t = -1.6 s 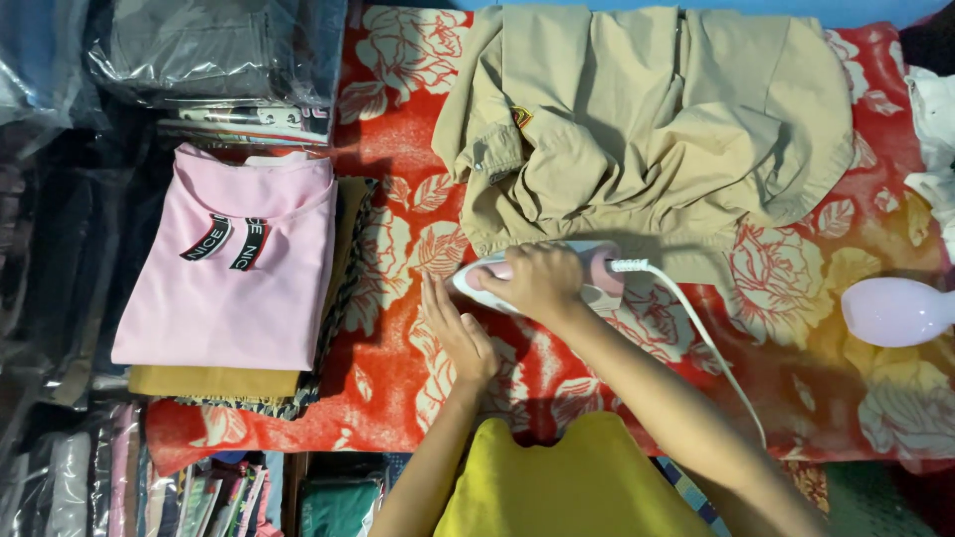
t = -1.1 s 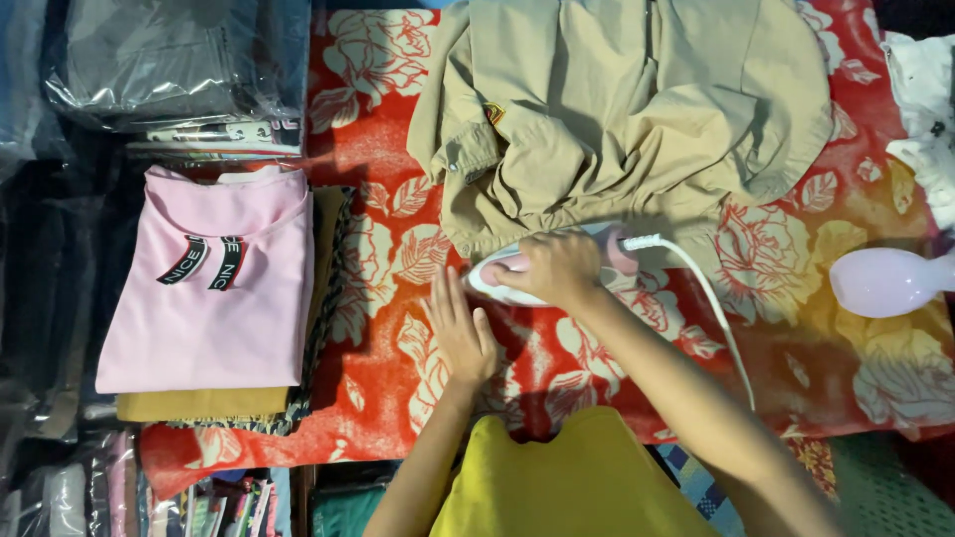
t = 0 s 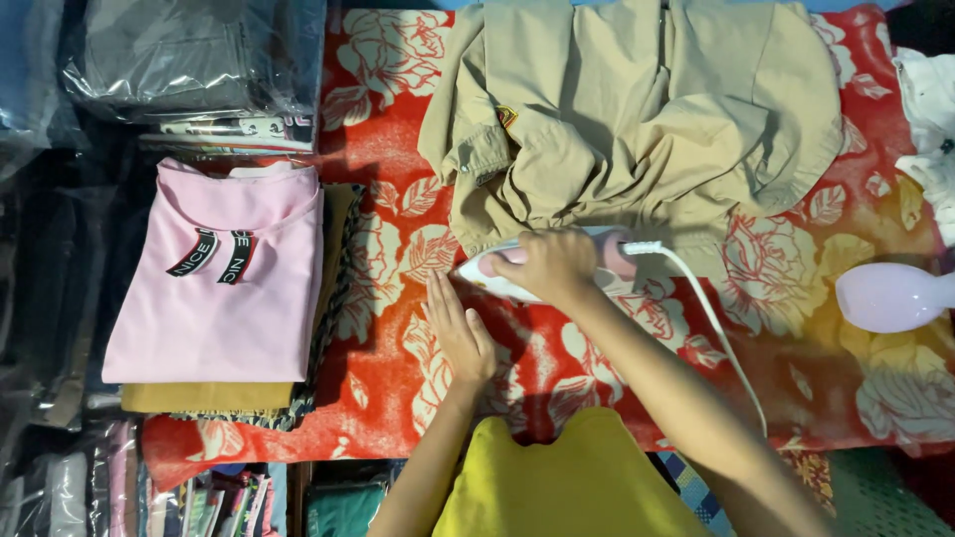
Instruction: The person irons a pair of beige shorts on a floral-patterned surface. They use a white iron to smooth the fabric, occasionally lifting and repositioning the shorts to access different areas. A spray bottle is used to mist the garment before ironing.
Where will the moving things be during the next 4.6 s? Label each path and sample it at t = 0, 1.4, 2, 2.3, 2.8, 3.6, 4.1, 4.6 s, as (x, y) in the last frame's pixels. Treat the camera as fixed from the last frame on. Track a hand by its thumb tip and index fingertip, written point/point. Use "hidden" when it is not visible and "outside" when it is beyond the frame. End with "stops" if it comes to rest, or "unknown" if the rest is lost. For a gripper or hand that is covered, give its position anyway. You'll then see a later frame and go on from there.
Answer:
white and pink iron: (543, 267) (644, 265) (532, 260) (527, 261) (530, 266) (813, 276) outside outside
beige garment: (630, 127) (630, 127) (630, 127) (630, 127) (630, 127) (630, 127) (630, 127) (653, 119)
left hand: (470, 311)/(444, 274) (517, 305)/(486, 268) (512, 301)/(477, 269) (511, 300)/(476, 269) (470, 312)/(443, 271) (525, 309)/(496, 267) (521, 266)/(479, 251) (499, 199)/(489, 205)
right hand: (495, 263)/(529, 255) (597, 239)/(628, 238) (521, 243)/(558, 236) (527, 237)/(564, 233) (506, 254)/(543, 249) (728, 232)/(761, 247) (807, 272)/(820, 266) (725, 215)/(725, 215)

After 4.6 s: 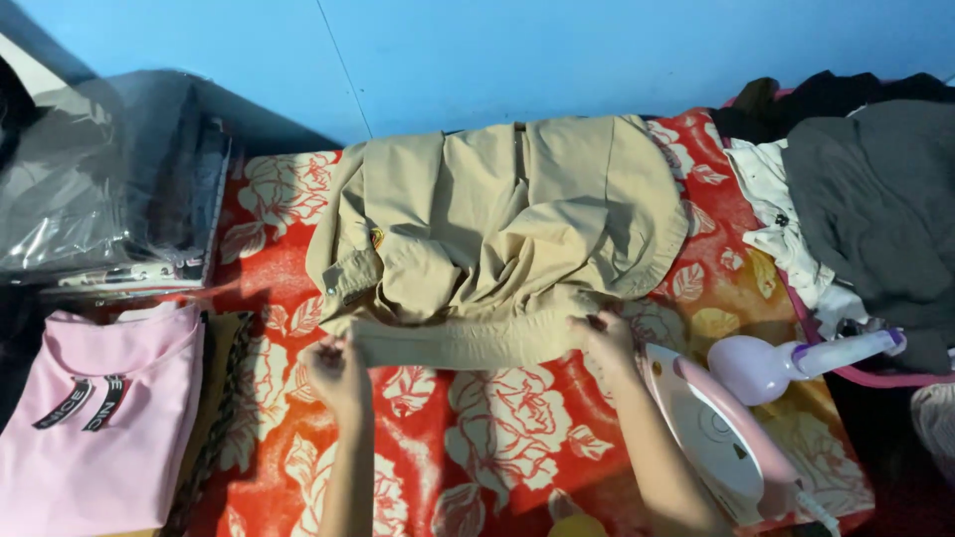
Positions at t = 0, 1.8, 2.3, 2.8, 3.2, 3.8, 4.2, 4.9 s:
beige garment: (492, 239) (523, 133) (437, 275) (458, 361) (479, 152) (500, 212) (454, 256) (462, 279)
left hand: (347, 333)/(337, 339) (311, 212)/(319, 191) (160, 395)/(182, 377) (95, 425)/(132, 386) (151, 77)/(176, 94) (173, 245)/(208, 216) (227, 334)/(230, 331) (341, 238)/(299, 213)

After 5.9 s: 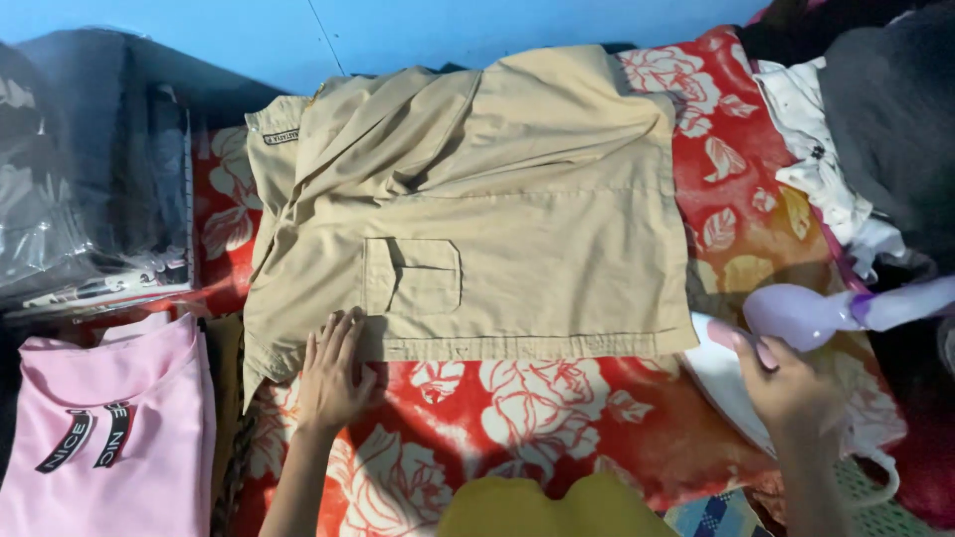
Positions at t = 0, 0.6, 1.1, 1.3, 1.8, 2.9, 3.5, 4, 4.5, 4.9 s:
white and pink iron: (754, 385) (710, 426) stops
beige garment: (470, 216) (474, 215) (498, 221) (484, 224) (496, 223) (479, 216) stops
lilac spray bottle: (828, 315) (828, 315) (828, 315) (828, 315) (828, 315) (828, 315) (490, 525) (453, 506) (597, 494) (646, 528)
left hand: (368, 373)/(360, 322) (313, 347)/(328, 308) (352, 373)/(355, 353) (354, 403)/(354, 345) (465, 284)/(440, 234) (492, 384)/(467, 340) (282, 405)/(248, 401) (248, 386)/(234, 374) (242, 389)/(238, 374) (246, 387)/(243, 372)
right hand: (734, 343)/(755, 359) (654, 286)/(677, 297) (722, 300)/(732, 288) (700, 257)/(710, 258) (683, 158)/(698, 152) (822, 302)/(934, 284) (460, 440)/(451, 414) (440, 438)/(438, 430) (609, 417)/(624, 373) (660, 441)/(673, 409)

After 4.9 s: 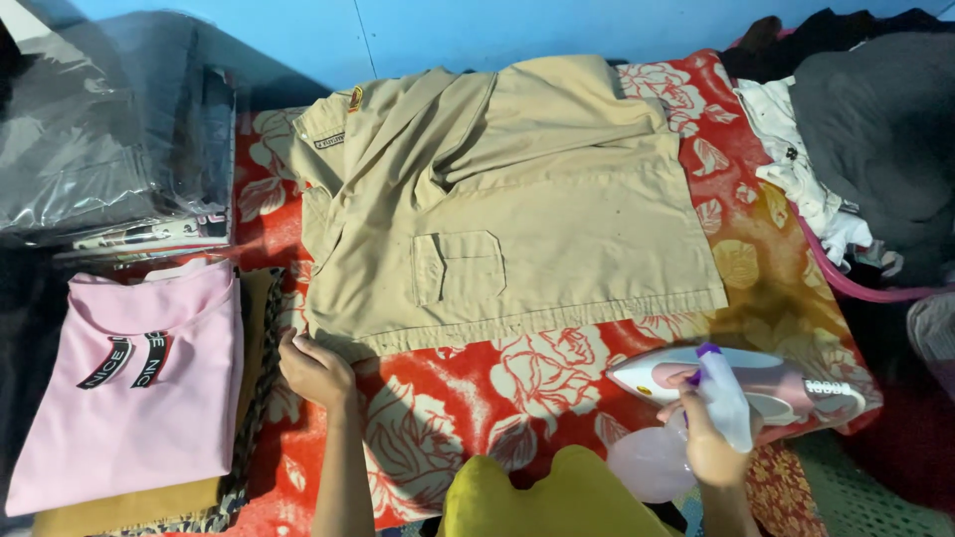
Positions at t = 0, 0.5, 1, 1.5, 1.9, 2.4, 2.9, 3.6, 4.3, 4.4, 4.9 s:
white and pink iron: (716, 385) (716, 385) (716, 385) (716, 385) (716, 385) (716, 385) (716, 377) (684, 263) (684, 302) (680, 296) (650, 297)
lilac spray bottle: (679, 440) (593, 427) (629, 436) (657, 429) (877, 328) (858, 232) (865, 234) stops
left hand: (297, 342)/(292, 330) (296, 341)/(294, 330) (296, 340)/(295, 328) (318, 335)/(302, 328) (519, 334)/(488, 297) (567, 327)/(527, 288) (564, 327)/(524, 292) (530, 325)/(490, 293) stops
right hand: (682, 383)/(692, 356) (567, 409)/(563, 394) (606, 413)/(600, 389) (648, 387)/(659, 345) (924, 276)/outside (847, 208)/(929, 196) (688, 384)/(727, 372) (654, 257)/(684, 243) (659, 308)/(691, 286) (651, 308)/(685, 287) (621, 307)/(653, 288)

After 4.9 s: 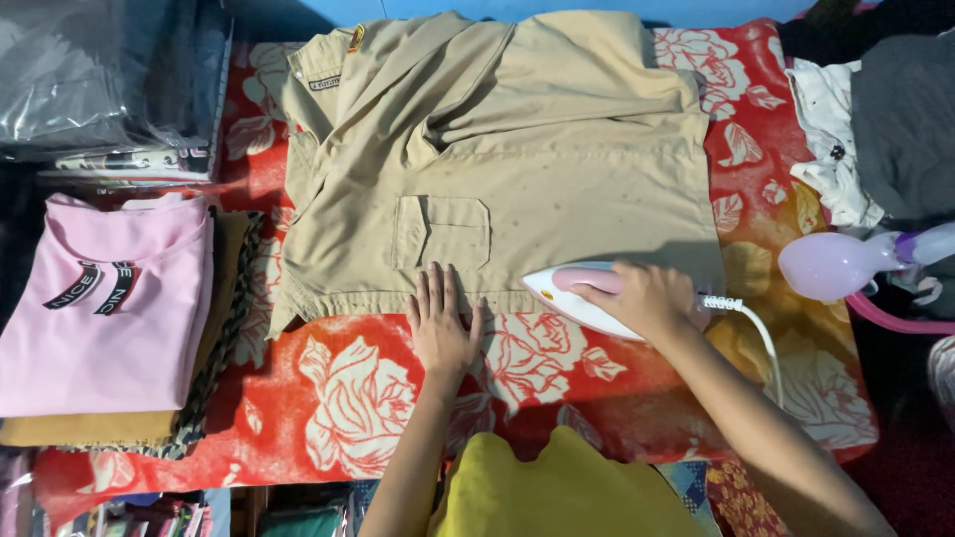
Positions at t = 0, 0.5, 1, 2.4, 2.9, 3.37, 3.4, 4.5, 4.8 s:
white and pink iron: (615, 298) (587, 298) (577, 314) (544, 304) (667, 313) (673, 312) (673, 310) (583, 315) (530, 314)
left hand: (484, 303)/(448, 266) (460, 303)/(442, 267) (441, 302)/(424, 269) (440, 301)/(418, 272) (520, 327)/(510, 285) (550, 346)/(539, 298) (550, 346)/(539, 298) (379, 334)/(358, 304) (362, 334)/(339, 311)
right hand: (578, 305)/(618, 290) (548, 304)/(590, 293) (531, 321)/(526, 295) (496, 306)/(498, 283) (626, 307)/(627, 279) (630, 311)/(630, 281) (629, 305)/(631, 275) (538, 321)/(534, 293) (480, 319)/(483, 295)

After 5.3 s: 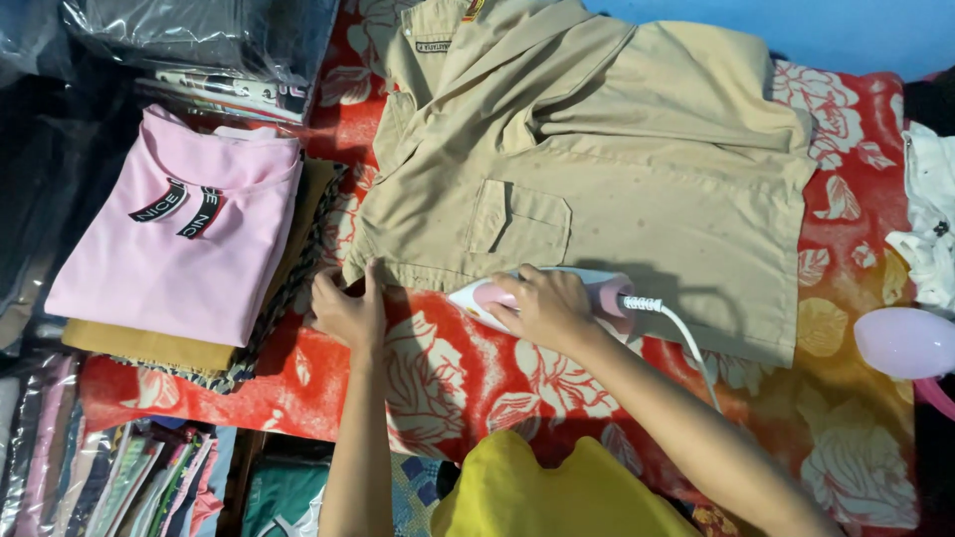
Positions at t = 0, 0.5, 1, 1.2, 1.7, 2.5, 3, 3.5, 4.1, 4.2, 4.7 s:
white and pink iron: (540, 303) (501, 296) (478, 292) (470, 291) (468, 296) (529, 304) (506, 297) (476, 287) (471, 293) (472, 287) (479, 289)
left hand: (375, 264)/(339, 273) (360, 257)/(337, 267) (360, 259)/(337, 267) (359, 258)/(336, 267) (360, 258)/(337, 268) (374, 268)/(327, 261) stops
right hand: (490, 300)/(496, 274) (449, 297)/(456, 267) (424, 297)/(430, 266) (415, 292)/(422, 263) (413, 302)/(420, 272) (480, 305)/(487, 275) (454, 299)/(459, 271) (420, 289)/(427, 261) (414, 294)/(423, 266) (415, 292)/(424, 262) (420, 290)/(431, 262)

